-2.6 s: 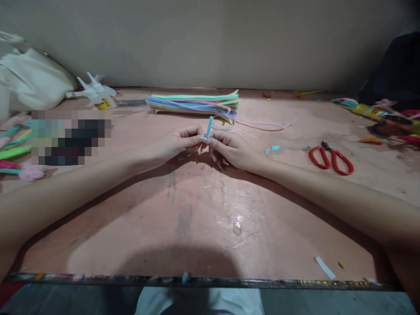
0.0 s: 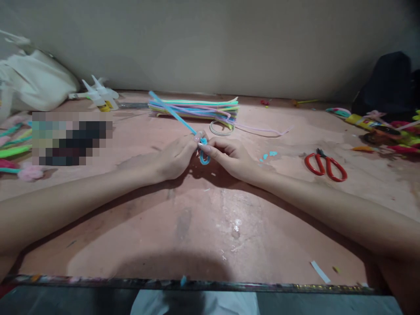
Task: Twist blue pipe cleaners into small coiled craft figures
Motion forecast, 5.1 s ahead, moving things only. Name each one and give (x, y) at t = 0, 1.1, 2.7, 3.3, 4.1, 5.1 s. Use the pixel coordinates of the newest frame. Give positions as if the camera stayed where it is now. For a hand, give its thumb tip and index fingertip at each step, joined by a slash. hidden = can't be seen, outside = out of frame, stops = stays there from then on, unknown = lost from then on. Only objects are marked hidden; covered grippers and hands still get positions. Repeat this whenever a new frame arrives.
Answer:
blue pipe cleaner: (192, 131) (207, 131) (209, 133) (212, 134) (212, 133) (193, 129)
left hand: (204, 138)/(196, 151) (224, 142)/(213, 156) (211, 139)/(200, 152) (212, 149)/(203, 152) (219, 147)/(205, 140) (207, 138)/(202, 154)
right hand: (199, 146)/(206, 160) (204, 141)/(212, 153) (201, 150)/(204, 160) (202, 146)/(212, 161) (202, 151)/(211, 163) (204, 144)/(209, 163)

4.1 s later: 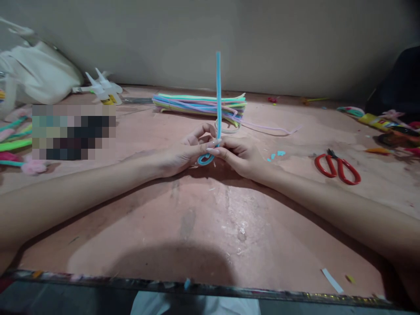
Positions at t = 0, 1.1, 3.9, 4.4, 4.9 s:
blue pipe cleaner: (219, 129) (199, 125) (202, 156) (199, 168) (192, 170)
left hand: (226, 145)/(211, 138) (215, 135)/(207, 152) (216, 155)/(216, 155) (211, 156)/(202, 158) (210, 152)/(206, 163)
right hand: (208, 148)/(217, 161) (212, 142)/(215, 162) (207, 125)/(216, 154) (208, 129)/(216, 165) (209, 131)/(223, 166)

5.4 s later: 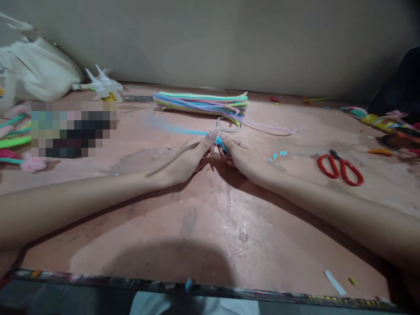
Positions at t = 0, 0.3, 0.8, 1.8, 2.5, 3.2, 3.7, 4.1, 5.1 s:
blue pipe cleaner: (206, 135) (202, 136) (200, 131) (199, 130) (198, 129) (202, 133) (207, 133) (210, 132) (208, 126)
left hand: (221, 125)/(205, 159) (229, 131)/(203, 159) (217, 120)/(203, 156) (221, 127)/(205, 147) (221, 126)/(208, 151) (228, 138)/(211, 156) (231, 133)/(211, 152) (237, 140)/(227, 153) (224, 131)/(213, 149)
right hand: (211, 125)/(223, 154) (212, 136)/(223, 154) (212, 135)/(220, 158) (213, 150)/(216, 157) (209, 144)/(213, 160) (208, 139)/(220, 159) (206, 146)/(222, 160) (206, 151)/(217, 161) (214, 133)/(211, 151)

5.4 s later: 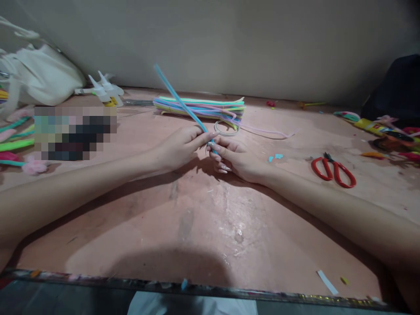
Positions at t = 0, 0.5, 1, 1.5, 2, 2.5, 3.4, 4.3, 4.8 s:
left hand: (218, 131)/(207, 151) (218, 138)/(204, 153) (213, 142)/(206, 154) (216, 142)/(204, 157) (213, 148)/(214, 154) (208, 148)/(206, 156) (211, 140)/(200, 154) (216, 133)/(202, 150) (209, 125)/(203, 133)
right hand: (206, 144)/(212, 153) (206, 149)/(207, 157) (207, 152)/(209, 161) (205, 152)/(206, 165) (207, 156)/(206, 168) (210, 154)/(211, 158) (210, 151)/(216, 152) (204, 161)/(214, 158) (208, 141)/(223, 155)

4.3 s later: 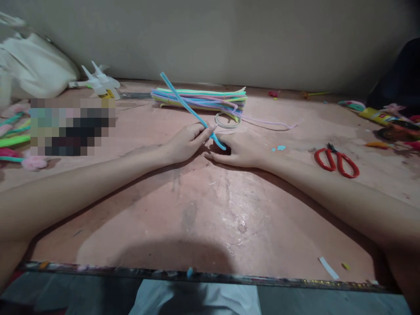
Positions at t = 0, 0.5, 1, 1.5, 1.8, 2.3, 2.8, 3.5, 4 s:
blue pipe cleaner: (203, 123) (201, 120) (209, 121) (218, 132) (220, 126) (210, 125) stops
left hand: (217, 125)/(203, 143) (210, 116)/(204, 125) (210, 109)/(203, 122) (228, 131)/(215, 143) (225, 125)/(210, 137) (221, 130)/(212, 133) (214, 124)/(216, 126) (214, 126)/(218, 127) (214, 115)/(213, 126)
right hand: (205, 153)/(215, 151) (210, 133)/(225, 147) (217, 128)/(234, 140) (223, 97)/(219, 119) (227, 95)/(221, 122) (215, 121)/(220, 143) (214, 109)/(224, 140) (218, 110)/(224, 138) (218, 118)/(221, 139)

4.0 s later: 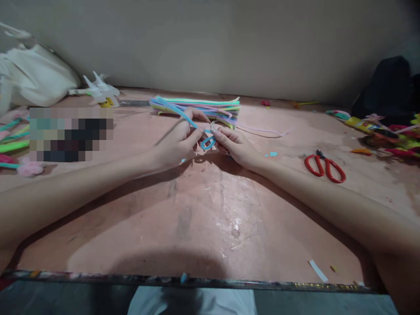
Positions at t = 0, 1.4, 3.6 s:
blue pipe cleaner: (202, 133) (217, 153) (209, 131)
left hand: (209, 125)/(209, 134) (213, 163)/(207, 174) (211, 140)/(203, 148)
right hand: (213, 128)/(216, 146) (211, 136)/(225, 149) (212, 127)/(222, 141)

